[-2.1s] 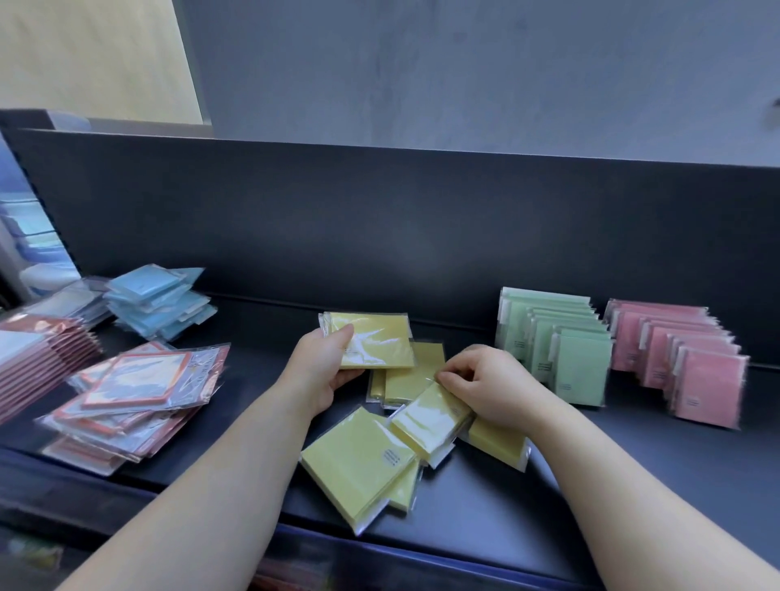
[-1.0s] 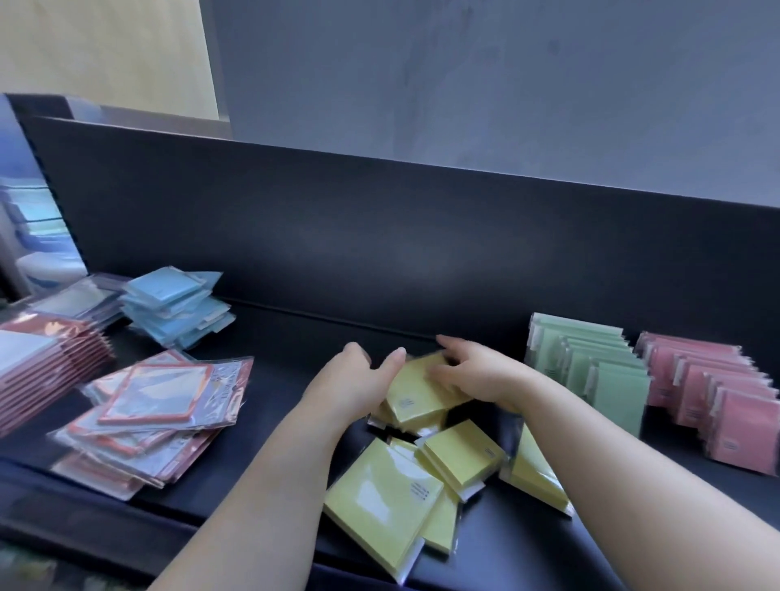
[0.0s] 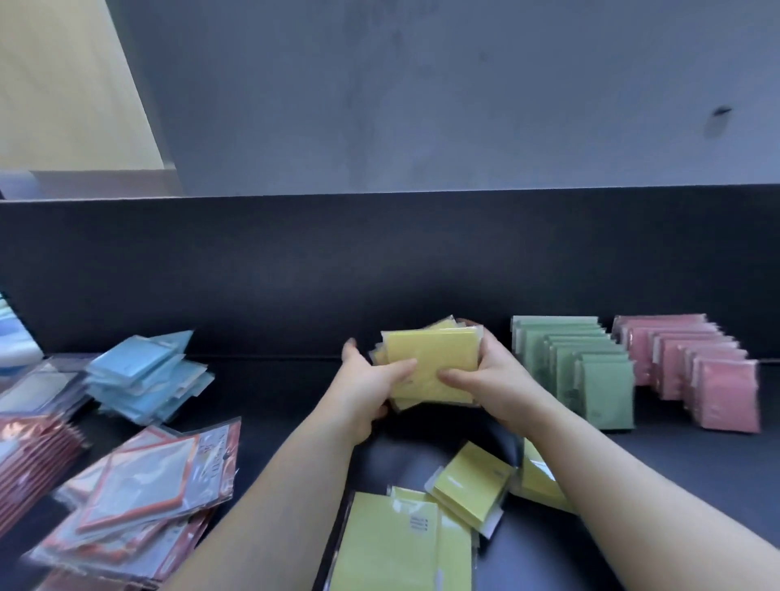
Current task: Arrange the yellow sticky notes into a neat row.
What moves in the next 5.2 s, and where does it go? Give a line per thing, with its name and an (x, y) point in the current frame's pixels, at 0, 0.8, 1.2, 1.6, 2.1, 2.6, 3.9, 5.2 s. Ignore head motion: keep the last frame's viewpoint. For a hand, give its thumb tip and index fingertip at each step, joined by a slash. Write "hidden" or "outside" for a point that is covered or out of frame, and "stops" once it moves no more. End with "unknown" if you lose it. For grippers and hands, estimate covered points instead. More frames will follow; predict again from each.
wide yellow sticky note packs: (430, 363) (450, 354) (452, 350) (450, 351) (454, 339) stops
square yellow sticky note pack: (388, 545) (388, 545) (388, 545) (388, 545) (385, 547) (408, 476) (339, 381) (386, 387)
square yellow sticky note pack: (451, 542) (451, 542) (451, 542) (451, 542) (451, 542) (451, 542) (387, 447) (397, 358)
left hand: (417, 361)/(366, 336) (419, 360)/(426, 346) (420, 349)/(430, 346) (417, 359)/(411, 350) (382, 399)/(372, 371) (373, 415)/(373, 400) (324, 389)/(322, 375) (370, 409)/(344, 374)
right hand: (439, 378)/(447, 330) (475, 368)/(491, 327) (489, 368)/(475, 334) (484, 362)/(497, 314) (381, 583)/(366, 477) (402, 539)/(387, 425) (387, 470)/(398, 411) (399, 387)/(389, 353)

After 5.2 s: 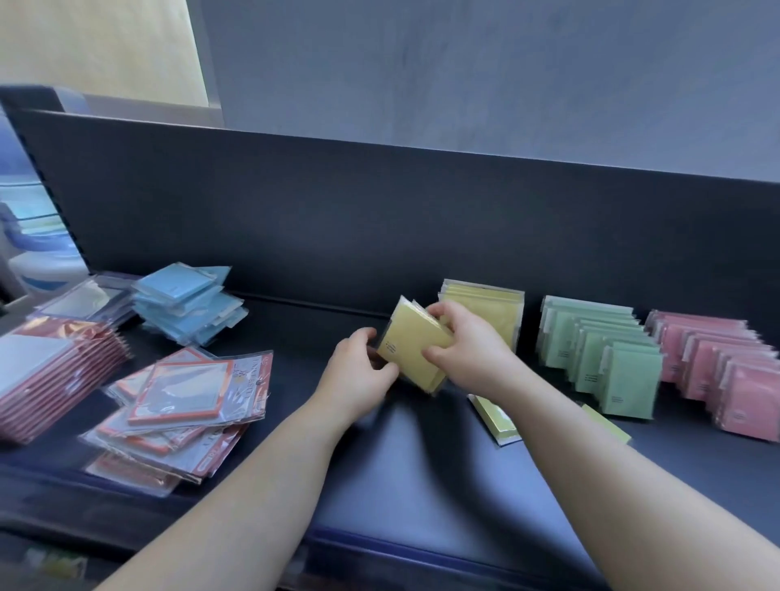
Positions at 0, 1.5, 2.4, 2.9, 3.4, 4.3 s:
square yellow sticky note pack: (414, 344) (478, 326) stops
small yellow sticky note pack: (497, 418) (540, 410) (500, 436) (501, 416) (503, 358) (498, 351)
small yellow sticky note pack: (606, 425) (606, 425) (595, 441) (555, 446) hidden hidden
left hand: (394, 363)/(372, 328) (505, 400)/(464, 390) (471, 451)/(464, 400) (467, 409)/(447, 361) (482, 368)/(464, 334) (441, 379)/(425, 341)
right hand: (427, 345)/(421, 311) (544, 379)/(538, 365) (514, 441)/(508, 381) (492, 420)/(494, 385) (512, 377)/(516, 363) (450, 400)/(436, 379)

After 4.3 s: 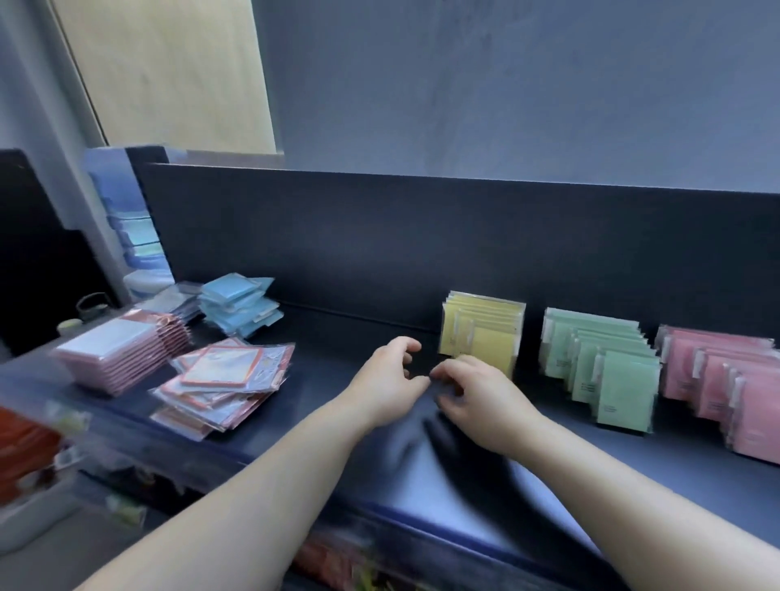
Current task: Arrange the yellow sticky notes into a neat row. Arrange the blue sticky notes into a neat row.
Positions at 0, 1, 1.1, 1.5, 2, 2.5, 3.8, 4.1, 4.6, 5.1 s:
stack of blue sticky note packs: (240, 307) (240, 307) (240, 307) (249, 310) (251, 311) (299, 323) (369, 372) (368, 377) (368, 377) (374, 360)
small blue sticky note packs: hidden hidden hidden hidden hidden hidden (352, 349) (387, 322) (377, 329) (421, 367)
small blue sticky note pack: hidden hidden hidden hidden hidden hidden (380, 321) (365, 325) (371, 320) (445, 402)
red-bordered label packs: (222, 377) (219, 374) (213, 379) (206, 383) stops
left hand: (427, 372)/(419, 340) (200, 346)/(209, 352) (205, 352)/(216, 346) (213, 278)/(210, 274) (244, 277)/(240, 299) (301, 287)/(295, 312) (355, 321)/(371, 341) (343, 314)/(352, 325) (357, 318)/(365, 319) (356, 318)/(367, 312)
right hand: (435, 391)/(426, 373) (268, 381)/(273, 367) (252, 384)/(259, 358) (243, 327)/(276, 319) (223, 300)/(283, 316) (295, 309)/(298, 318) (387, 362)/(400, 351) (425, 339)/(427, 336) (404, 349)/(413, 344) (451, 378)/(439, 366)

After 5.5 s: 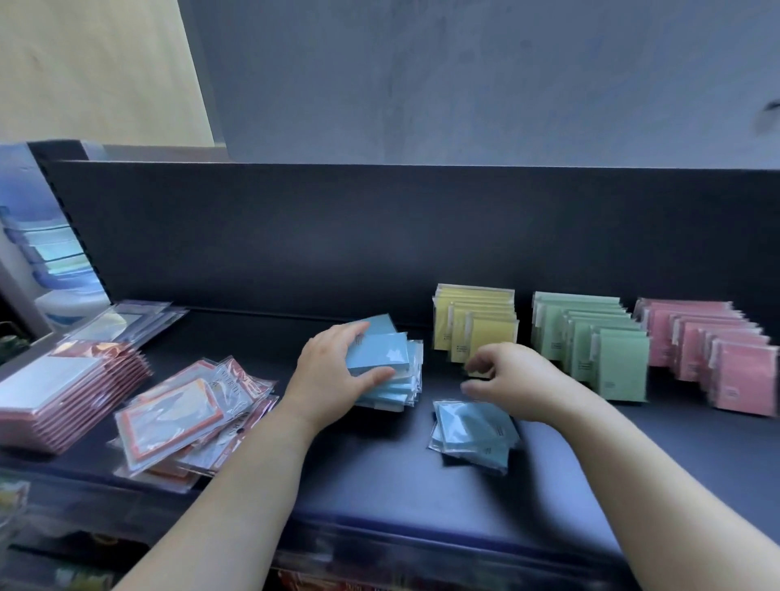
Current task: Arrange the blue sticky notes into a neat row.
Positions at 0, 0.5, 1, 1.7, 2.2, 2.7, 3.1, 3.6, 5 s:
stack of blue sticky note packs: (385, 368) (379, 374) (383, 369) (379, 373) (383, 367) (382, 372) (370, 387) (373, 395) (326, 308)
small blue sticky note pack: (378, 351) (429, 347) (481, 426) hidden hidden hidden hidden hidden hidden
square blue sticky note pack: hidden (370, 344) (377, 345) (414, 326) (383, 357) hidden hidden hidden (361, 441)
left hand: (397, 367)/(367, 321) (375, 339)/(351, 300) (367, 351)/(346, 319) (335, 346)/(328, 332) (343, 334)/(337, 375) (362, 362)/(357, 327) (316, 321)/(337, 330) (363, 380)/(353, 350) (310, 299)/(318, 289)
right hand: (461, 384)/(463, 369) (436, 322)/(434, 311) (444, 404)/(447, 386) (440, 319)/(439, 306) (400, 364)/(406, 326) (386, 392)/(400, 339) (389, 401)/(376, 326) (380, 390)/(379, 356) (396, 322)/(396, 303)

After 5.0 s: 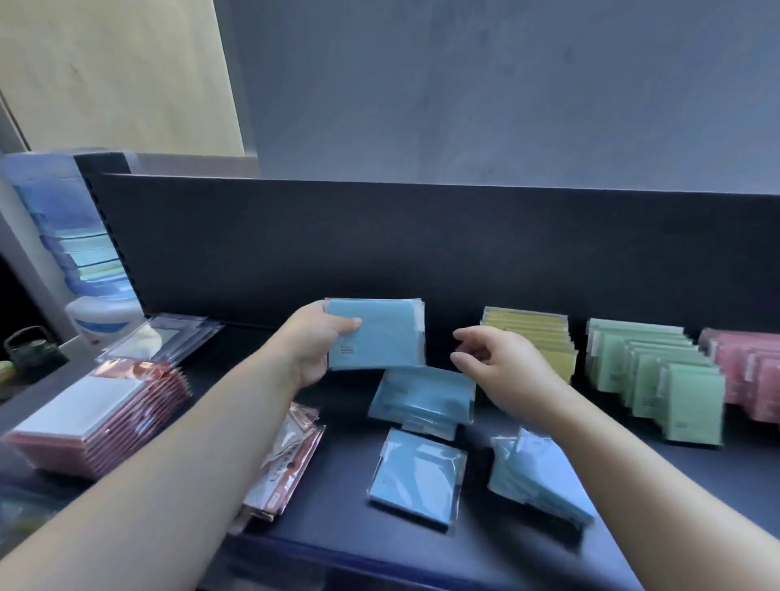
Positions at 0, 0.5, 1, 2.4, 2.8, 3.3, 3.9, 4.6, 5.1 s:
stack of blue sticky note packs: (375, 334) (406, 317) (410, 328) (412, 317) (412, 317) (412, 317) (409, 331) (415, 317) (415, 317)
wide blue sticky note pack: (427, 395) (427, 395) (427, 395) (422, 382) (426, 357) (423, 354) (414, 342) hidden hidden
square blue sticky note packs: (414, 417) (414, 417) (414, 417) (406, 413) (408, 404) (346, 341) (355, 343) (423, 357) (417, 350)
left hand: (358, 323)/(366, 312) (382, 317)/(386, 305) (380, 329)/(396, 332) (384, 374)/(401, 380) (402, 392)/(392, 359) (334, 348)/(322, 333) (343, 347)/(331, 333) (369, 357)/(370, 328) (386, 372)/(392, 344)
right hand: (452, 351)/(449, 330) (437, 322)/(445, 298) (443, 330)/(454, 323) (421, 402)/(440, 365) (447, 365)/(444, 352) (448, 339)/(439, 328) (434, 340)/(438, 306) (436, 359)/(429, 325) (433, 348)/(430, 312)

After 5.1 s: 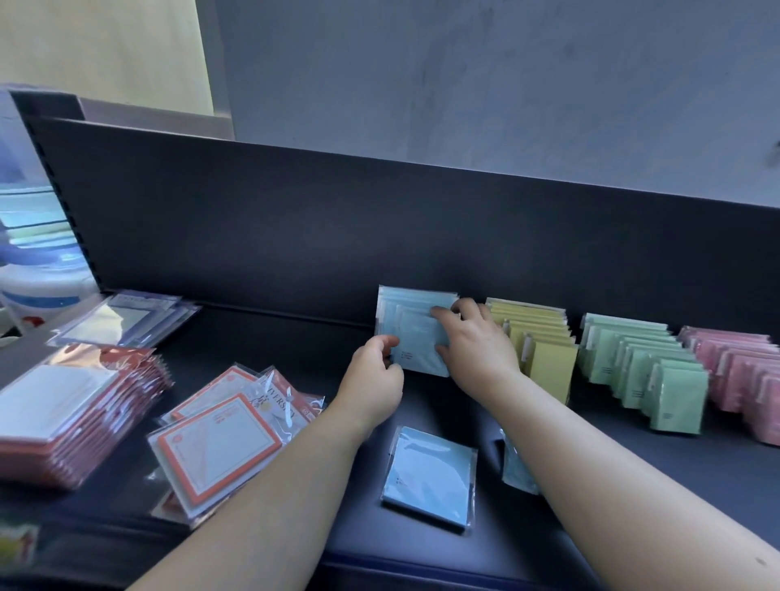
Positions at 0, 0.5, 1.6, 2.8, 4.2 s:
small blue sticky note packs: (518, 465) hidden (534, 463) (502, 414) (437, 383)
square blue sticky note pack: (430, 476) (428, 474) (428, 353) (444, 389) (424, 341)
left hand: (391, 362)/(396, 333) (416, 368)/(418, 352) (426, 358)/(390, 304) (524, 432)/(513, 380) (400, 351)/(414, 327)
right hand: (439, 339)/(435, 302) (433, 512)/(434, 436) (554, 501)/(514, 400) (504, 465)/(530, 357) (441, 391)/(449, 362)

